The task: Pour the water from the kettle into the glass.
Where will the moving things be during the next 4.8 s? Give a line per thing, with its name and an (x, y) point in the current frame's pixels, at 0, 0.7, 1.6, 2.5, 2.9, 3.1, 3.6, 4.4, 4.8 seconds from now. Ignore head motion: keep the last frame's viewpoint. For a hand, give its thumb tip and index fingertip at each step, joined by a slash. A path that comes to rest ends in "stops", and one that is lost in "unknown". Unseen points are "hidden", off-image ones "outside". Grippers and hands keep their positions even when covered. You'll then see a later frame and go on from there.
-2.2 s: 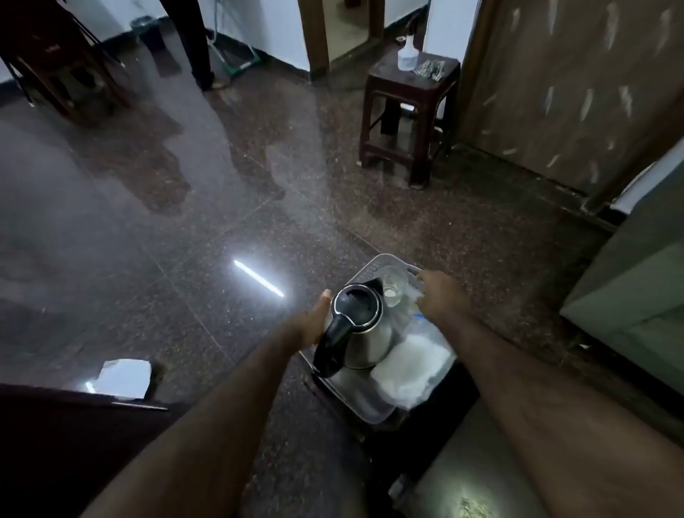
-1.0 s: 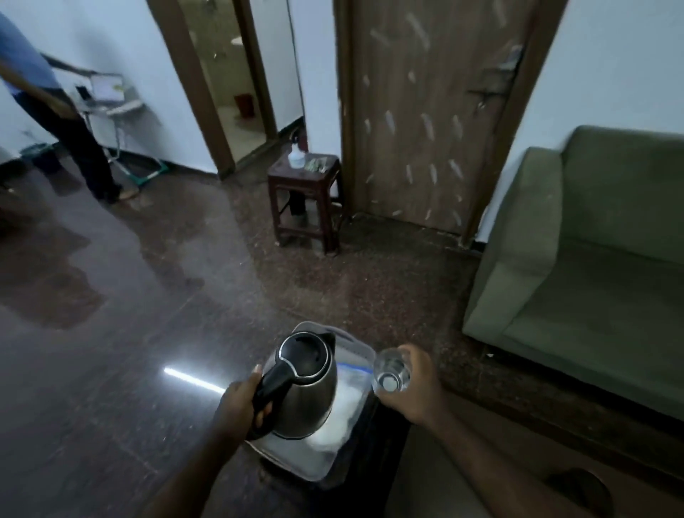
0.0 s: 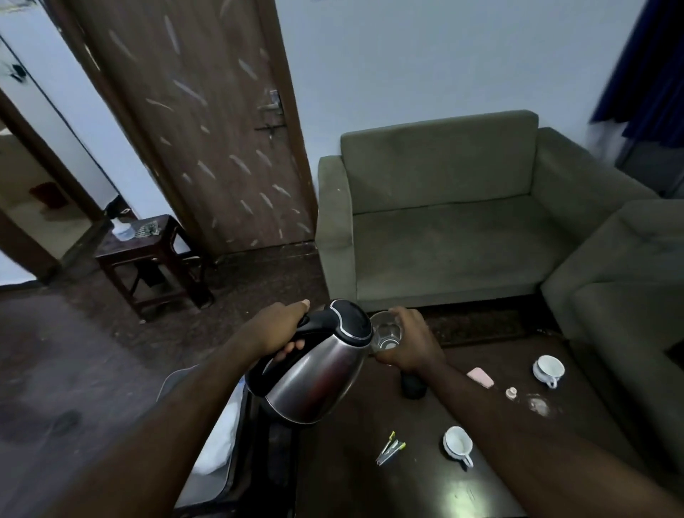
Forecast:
steel kettle with black handle: (315, 363) (322, 358) (310, 347) (304, 345) (312, 365) (313, 371) (321, 355) (327, 375) (327, 377)
clear drinking glass: (385, 331) (392, 340) (402, 348) (396, 348) (390, 347) (389, 351) (383, 337) (375, 383) (376, 387)
left hand: (308, 300)/(302, 347) (336, 285)/(321, 326) (334, 272)/(318, 307) (328, 271)/(309, 308) (327, 296)/(312, 334) (322, 305)/(309, 347) (281, 321)/(295, 347) (307, 385)/(330, 395) (310, 390)/(331, 400)
right hand: (376, 358)/(387, 315) (382, 362)/(392, 324) (396, 371)/(406, 337) (388, 373)/(402, 334) (380, 367)/(392, 331) (378, 376)/(390, 335) (376, 362)/(387, 324) (370, 397)/(379, 372) (370, 400)/(378, 377)

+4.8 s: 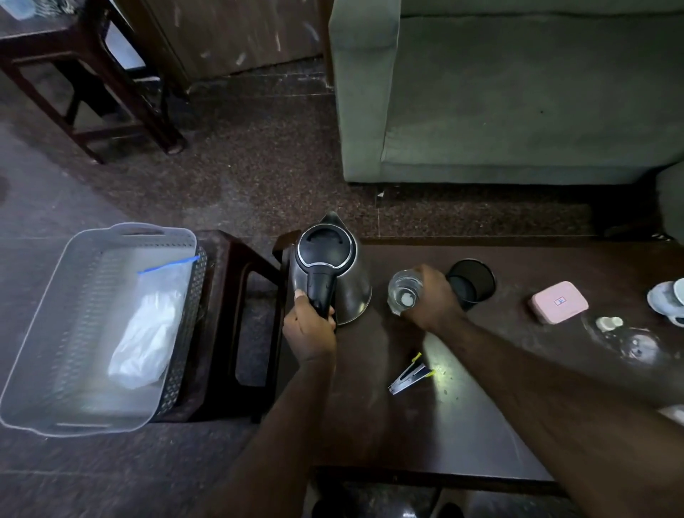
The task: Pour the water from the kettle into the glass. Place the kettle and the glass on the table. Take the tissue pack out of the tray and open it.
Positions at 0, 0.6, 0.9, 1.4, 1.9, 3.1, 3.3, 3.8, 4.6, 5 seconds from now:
clear zip bag with blue seal: (152, 324) (152, 324) (152, 324) (152, 324) (136, 314) hidden hidden (512, 383) (398, 382) (404, 382)
white tissue: (146, 337) (146, 337) (146, 337) (146, 337) (136, 327) hidden hidden (486, 347) (489, 375) (509, 354)
left hand: (300, 291)/(336, 312) (303, 298)/(321, 315) (206, 331)/(161, 261) (79, 366)/outside (110, 357)/(61, 303) outside outside (370, 379)/(392, 348) (342, 396)/(344, 378) (411, 415)/(413, 391)
right hand: (397, 312)/(413, 278) (390, 332)/(420, 256) (271, 282)/(268, 190) (95, 328)/(131, 255) (161, 304)/(179, 299) unknown

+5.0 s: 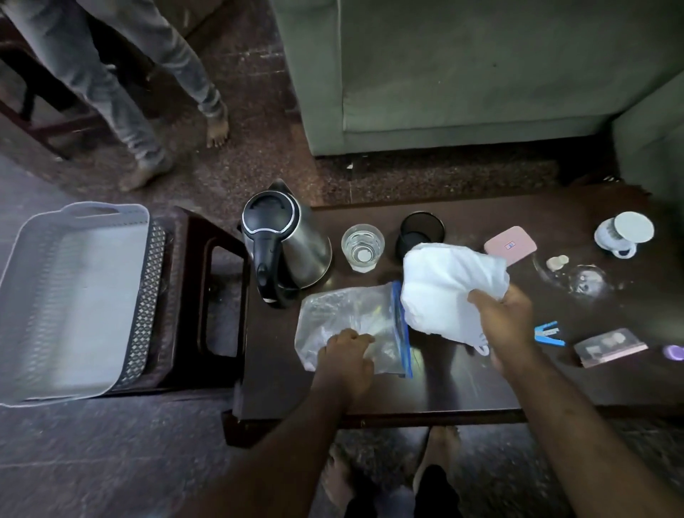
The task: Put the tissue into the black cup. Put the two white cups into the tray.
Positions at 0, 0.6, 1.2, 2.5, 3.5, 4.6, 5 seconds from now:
clear zip bag with blue seal: (353, 326) (345, 344) (345, 344) (366, 325) (377, 314) (367, 308) (367, 308)
white tissue: (451, 292) (415, 297) (408, 323) (429, 221) stops
left hand: (369, 360)/(371, 339) (387, 300)/(392, 276) (370, 323)/(379, 317) (404, 344)/(392, 306) (402, 322)/(385, 287) (515, 343)/(504, 280) (468, 329)/(488, 310)
right hand: (470, 294)/(471, 279) (443, 306)/(431, 280) (448, 322)/(426, 313) (437, 215)/(437, 191) (430, 219)/(463, 200) (600, 259)/(624, 220) (605, 236)/(627, 216)

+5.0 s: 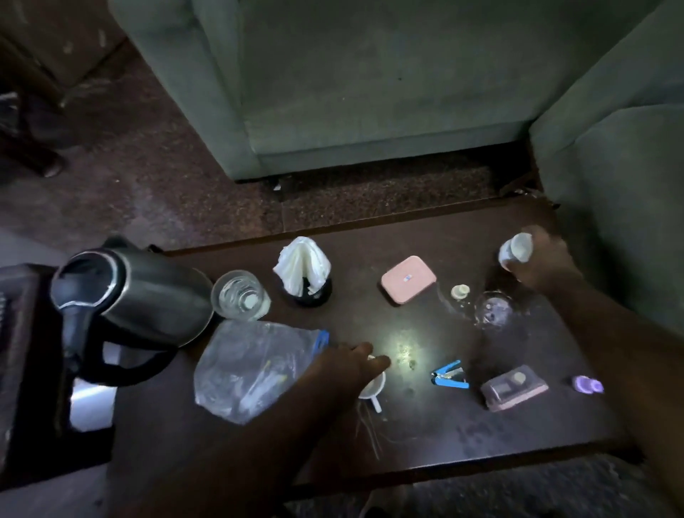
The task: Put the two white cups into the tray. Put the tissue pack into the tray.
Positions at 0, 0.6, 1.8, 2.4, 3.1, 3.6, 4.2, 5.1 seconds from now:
clear zip bag with blue seal: (254, 368) (254, 368) (254, 368) (254, 368) (254, 368) (260, 377) (210, 413) outside
white cup: (371, 382) (275, 396) outside outside stops
white cup: (516, 251) (360, 277) outside stops
left hand: (358, 383)/(382, 357) (214, 441)/(269, 384) outside outside (221, 395)/(229, 357) (244, 382)/(252, 351) (157, 397)/(171, 355) outside
right hand: (502, 262)/(524, 237) (315, 294)/(349, 255) outside outside (262, 381)/(286, 341) (283, 385)/(296, 377) (215, 429)/(211, 404) outside

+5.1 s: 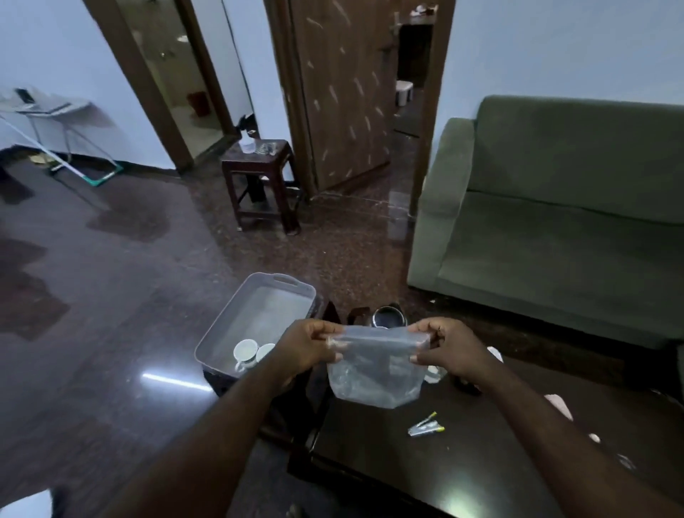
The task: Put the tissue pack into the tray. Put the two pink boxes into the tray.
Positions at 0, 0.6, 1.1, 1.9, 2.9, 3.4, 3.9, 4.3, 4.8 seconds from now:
clear zip bag with blue seal: (376, 365) (280, 300) (284, 310) (279, 317) stops
pink box: (558, 406) (558, 406) (558, 406) (558, 406) (558, 406) (558, 406) (559, 407) (559, 404) (588, 369)
pink box: outside outside outside outside outside outside (616, 506) (617, 504) (624, 436)
left hand: (340, 362)/(344, 336) (258, 316)/(252, 312) (286, 329)/(283, 307) (307, 294)/(298, 263) (589, 410)/(612, 349) (600, 446)/(624, 414) (564, 435)/(585, 420) (555, 419)/(576, 413) (571, 391)/(602, 371)
right hand: (414, 366)/(410, 339) (299, 287)/(296, 278) (287, 308)/(280, 301) (316, 289)/(334, 268) (628, 448)/outside outside outside/(614, 489) (598, 515)/(618, 489) (603, 447)/(659, 413)

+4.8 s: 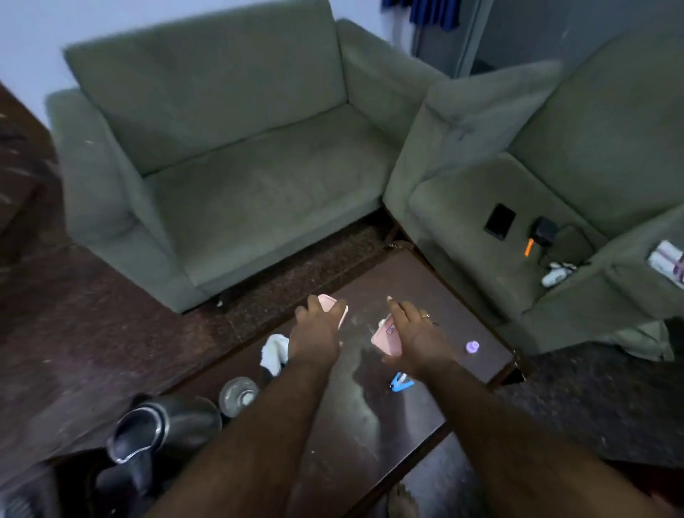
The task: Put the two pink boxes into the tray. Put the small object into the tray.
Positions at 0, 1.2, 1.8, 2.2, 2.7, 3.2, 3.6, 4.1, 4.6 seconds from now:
pink box: (332, 309) outside outside outside outside hidden hidden hidden hidden
pink box: (387, 335) outside outside outside outside outside outside hidden hidden
white clip with yellow tips: (286, 454) (286, 454) (286, 454) (286, 454) (286, 454) (286, 454) (286, 454) (286, 454) (293, 439)
left hand: (336, 339)/(342, 300) outside outside outside outside outside/(125, 440) (230, 506)/(179, 413) (297, 466)/(273, 441) (299, 449)/(288, 441)
right hand: (382, 362)/(391, 297) outside outside outside outside (304, 483)/(346, 393) (343, 464)/(388, 384) (390, 403)/(420, 359) (381, 387)/(395, 372)

